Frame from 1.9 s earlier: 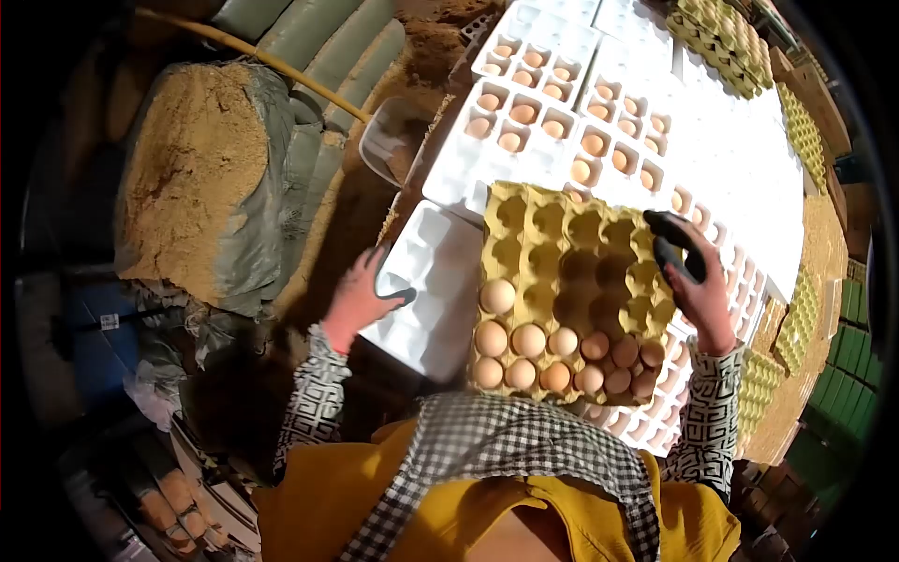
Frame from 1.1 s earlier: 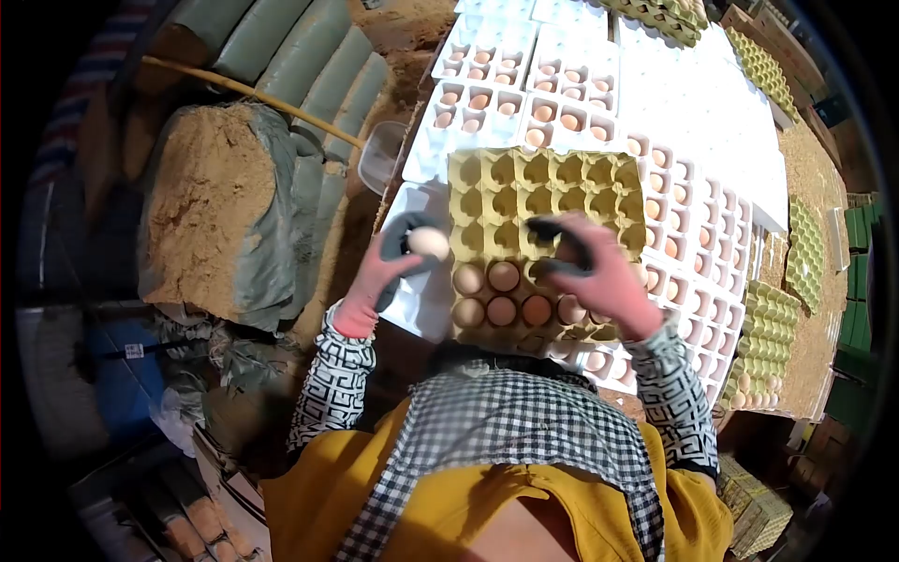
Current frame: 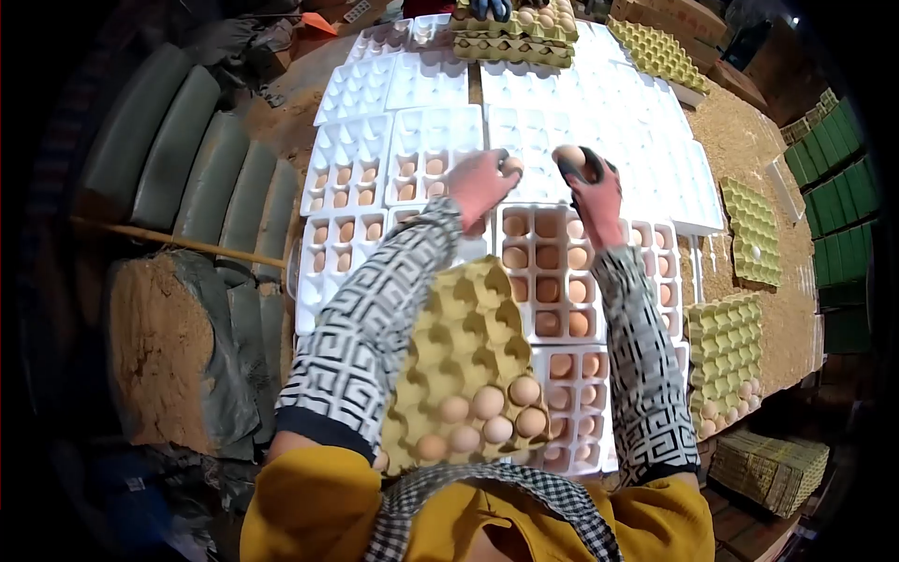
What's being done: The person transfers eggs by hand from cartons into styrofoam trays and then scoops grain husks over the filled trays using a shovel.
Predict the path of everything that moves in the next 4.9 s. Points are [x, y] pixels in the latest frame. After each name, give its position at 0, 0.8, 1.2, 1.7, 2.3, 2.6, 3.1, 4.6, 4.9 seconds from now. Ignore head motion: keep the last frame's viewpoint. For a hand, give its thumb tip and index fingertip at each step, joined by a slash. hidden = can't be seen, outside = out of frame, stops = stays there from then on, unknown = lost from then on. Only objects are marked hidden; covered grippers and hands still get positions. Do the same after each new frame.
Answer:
brown egg: [487, 402] [487, 402] [465, 381] [446, 390] hidden hidden hidden hidden hidden
brown egg: [374, 456] [374, 456] [374, 456] [374, 456] hidden hidden hidden [367, 455] [285, 367]
brown egg: [431, 447] [431, 447] [431, 447] [431, 447] hidden hidden hidden [452, 447] [353, 420]
pale egg: [464, 440] [464, 440] [464, 440] [464, 440] [469, 442] [607, 193] hidden hidden hidden
pale egg: [497, 430] [497, 430] [497, 430] [497, 430] [647, 281] [646, 162] hidden hidden hidden
left hand: [521, 175]/[503, 161] [471, 379]/[483, 339] [453, 417]/[466, 390] [441, 424]/[444, 400] [473, 460]/[467, 418] [625, 211]/[601, 181] [631, 191]/[617, 172] [359, 485]/[341, 456] [288, 387]/[265, 368]
right hand: [565, 175]/[579, 150] [532, 410]/[527, 368] [567, 431]/[564, 394] [518, 450]/[509, 420] [655, 302]/[654, 277] [644, 171]/[658, 158] [666, 178]/[663, 156] [446, 479]/[442, 436] [348, 448]/[323, 418]

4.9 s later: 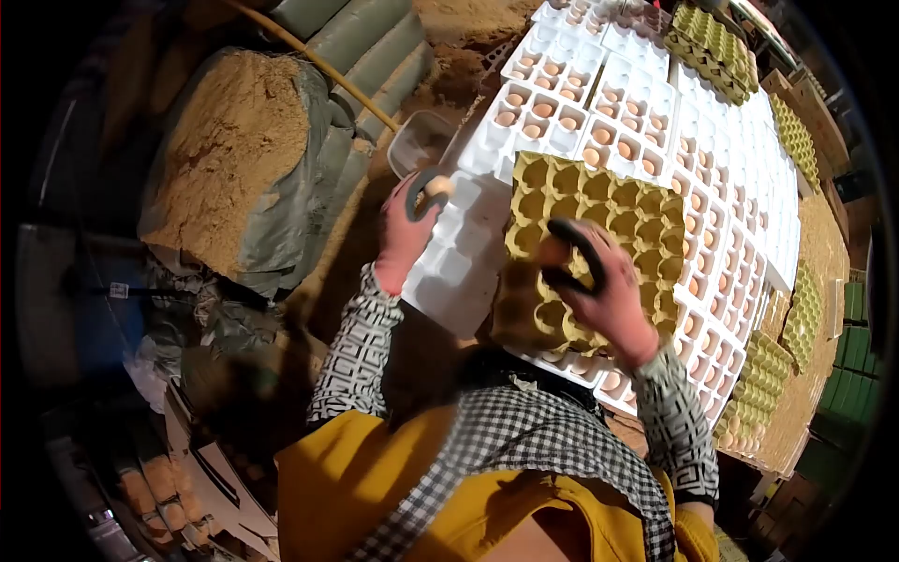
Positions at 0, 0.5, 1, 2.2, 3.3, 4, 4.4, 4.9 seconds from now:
yellow-green cardboard egg carton: [597, 250] [597, 250] [597, 259] [790, 415] stops
yellow-green cardboard egg carton: hidden hidden hidden [552, 249] [676, 329] [667, 336] stops
brown egg: [437, 187] [465, 155] hidden hidden hidden hidden hidden hidden
left hand: [437, 206]/[422, 174] [466, 153]/[450, 128] [440, 258]/[431, 220] [568, 257]/[553, 254] [507, 278]/[494, 245] [697, 269]/[694, 236] [709, 255]/[704, 242] [684, 296]/[684, 257]
right hand: [555, 271]/[556, 224] [499, 109]/[510, 90] [672, 312]/[690, 274] [771, 383]/[778, 363] [721, 374]/[736, 356] [740, 284]/[748, 260] [732, 283]/[733, 276] [716, 299]/[718, 283]

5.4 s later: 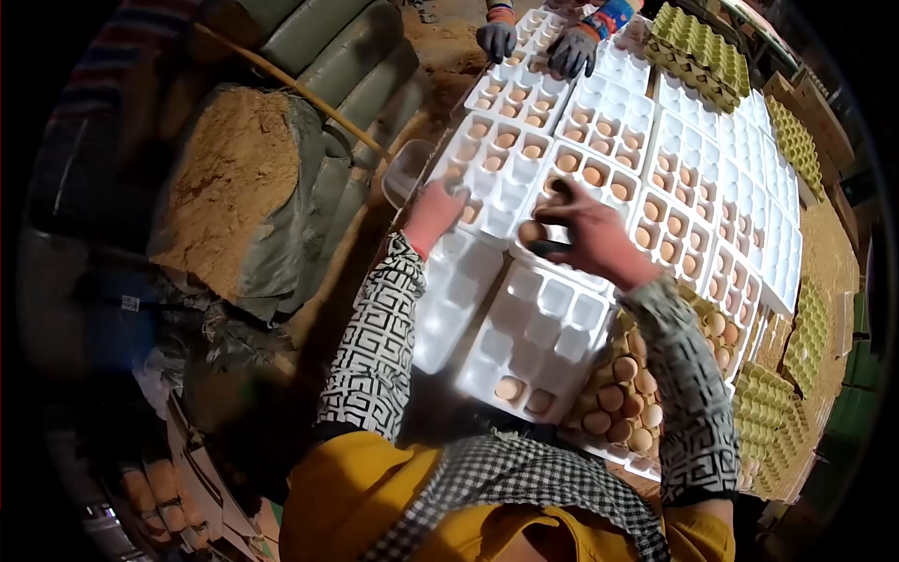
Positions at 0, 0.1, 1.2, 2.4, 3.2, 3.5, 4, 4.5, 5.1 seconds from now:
brown egg: [531, 233] [502, 220] hidden hidden hidden hidden hidden hidden hidden
brown egg: hidden hidden hidden hidden hidden hidden [670, 355] [553, 294] hidden
left hand: [468, 189]/[456, 181] [464, 168]/[457, 158] [690, 353]/[709, 336] [540, 234]/[528, 204] [654, 280]/[664, 252] [676, 380]/[696, 359] [662, 371]/[672, 341] [558, 310]/[543, 278] [541, 291]/[554, 263]
right hand: [544, 248]/[542, 217] [520, 235]/[512, 211] [787, 354]/[783, 337] [592, 263]/[578, 242] [726, 359]/[743, 358] [754, 401]/[760, 380] [716, 395]/[719, 370] [677, 382]/[689, 357] [585, 325]/[581, 301]

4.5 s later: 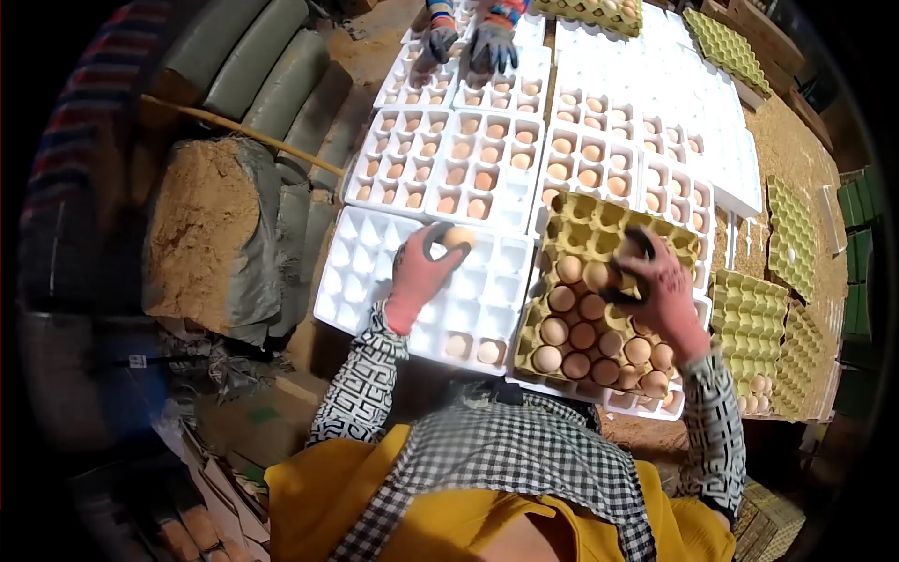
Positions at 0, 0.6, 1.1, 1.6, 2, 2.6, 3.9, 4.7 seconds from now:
brown egg: hidden hidden [570, 301] [573, 303] [488, 295] hidden hidden hidden
brown egg: [583, 336] [583, 336] [583, 336] [583, 336] [583, 336] [583, 336] [547, 308] [387, 319]
white egg: [611, 343] [611, 343] [611, 343] [611, 343] [611, 343] [611, 343] [693, 367] hidden
left hand: [464, 251]/[448, 227] [460, 243]/[464, 214] [580, 282]/[592, 260] [563, 316]/[567, 283] [467, 296]/[479, 285] [429, 289]/[424, 260] [542, 336]/[554, 293] [410, 349]/[399, 315]
right hand: [612, 293]/[615, 264] [509, 265]/[499, 242] [680, 346]/[691, 319] [655, 327]/[659, 304] [612, 319]/[611, 301] [476, 313]/[473, 290] [689, 381]/[677, 336] [465, 339]/[463, 305]

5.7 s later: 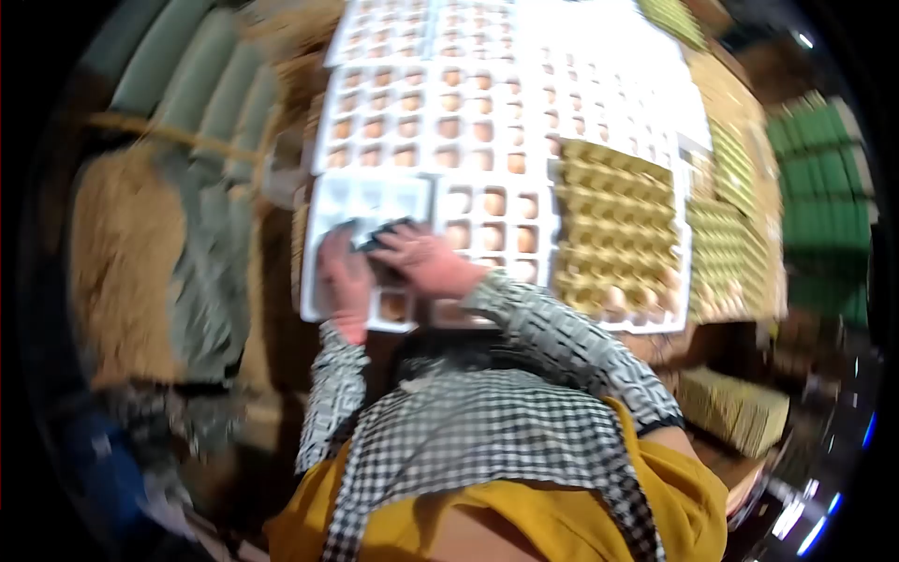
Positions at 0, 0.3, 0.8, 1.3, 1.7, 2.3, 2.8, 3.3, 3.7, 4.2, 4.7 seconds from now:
brown egg: hidden [667, 300] [667, 300] [702, 295] [614, 290] hidden hidden hidden hidden hidden hidden
brown egg: hidden [667, 277] [667, 277] [676, 272] [435, 289] hidden hidden hidden hidden hidden hidden
left hand: [365, 252]/[355, 224] [396, 248]/[380, 217] [661, 285]/[659, 267] [679, 287]/[666, 264] [437, 308]/[415, 279] [322, 220]/[306, 196] [383, 218]/[369, 189] [718, 309]/[727, 287] [747, 276]/[743, 271] [759, 266]/[756, 261] [744, 291]/[750, 278]
right hand: [397, 279]/[374, 250] [606, 288]/[619, 244] [713, 318]/[716, 293] [708, 301]/[696, 289] [631, 296]/[613, 267] [382, 207]/[375, 184] [701, 291]/[715, 276] [747, 337]/[748, 329] [729, 308]/[731, 300] [729, 310]/[739, 303] [753, 348]/[749, 329]

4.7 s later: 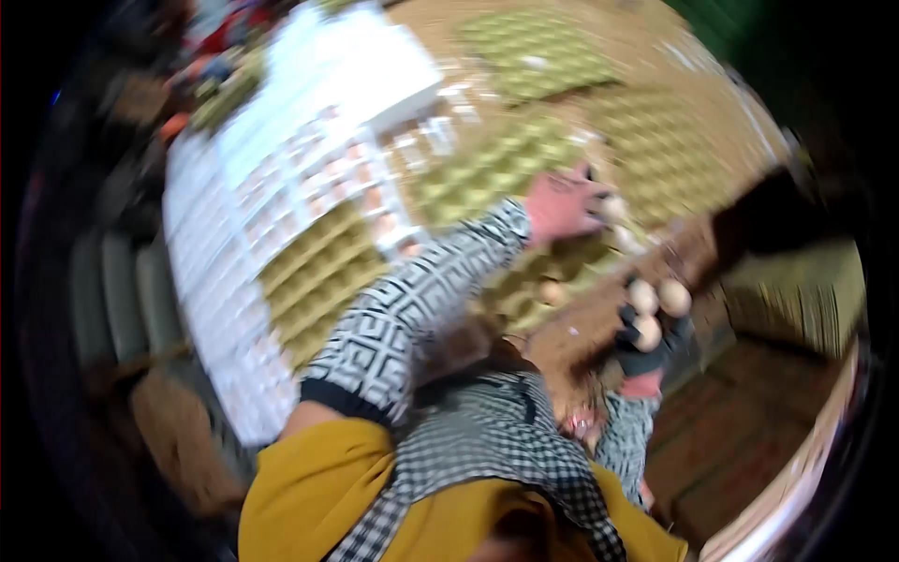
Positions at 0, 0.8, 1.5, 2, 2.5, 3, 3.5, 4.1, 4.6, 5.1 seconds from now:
yellow-green cardboard egg carton: [323, 281] [323, 281] [323, 281] [323, 281] [323, 281] [323, 281] [323, 281] [347, 298] [347, 297] [347, 312]
white egg: hidden hidden hidden hidden [621, 237] [636, 173] [350, 90] [359, 110] stops
brown egg: [552, 292] [552, 292] [552, 292] [552, 292] [552, 292] [552, 292] [552, 292] [538, 283] [557, 175] [511, 46]
left hand: [598, 224]/[605, 192] [253, 444]/[238, 434] [239, 440]/[228, 428] [244, 435]/[237, 423] [442, 347]/[437, 299] [483, 216]/[484, 196] [336, 129]/[329, 106] [328, 236]/[313, 213] [323, 234]/[308, 212] [294, 329]/[267, 325]
right hand: [681, 306]/[651, 278] [213, 395]/[202, 377] [222, 395]/[215, 388] [261, 407]/[262, 388] [614, 252]/[631, 230] [649, 185]/[639, 169] [368, 97]/[348, 81] [540, 262]/[525, 229] [574, 193]/[572, 168] [523, 255]/[493, 203]

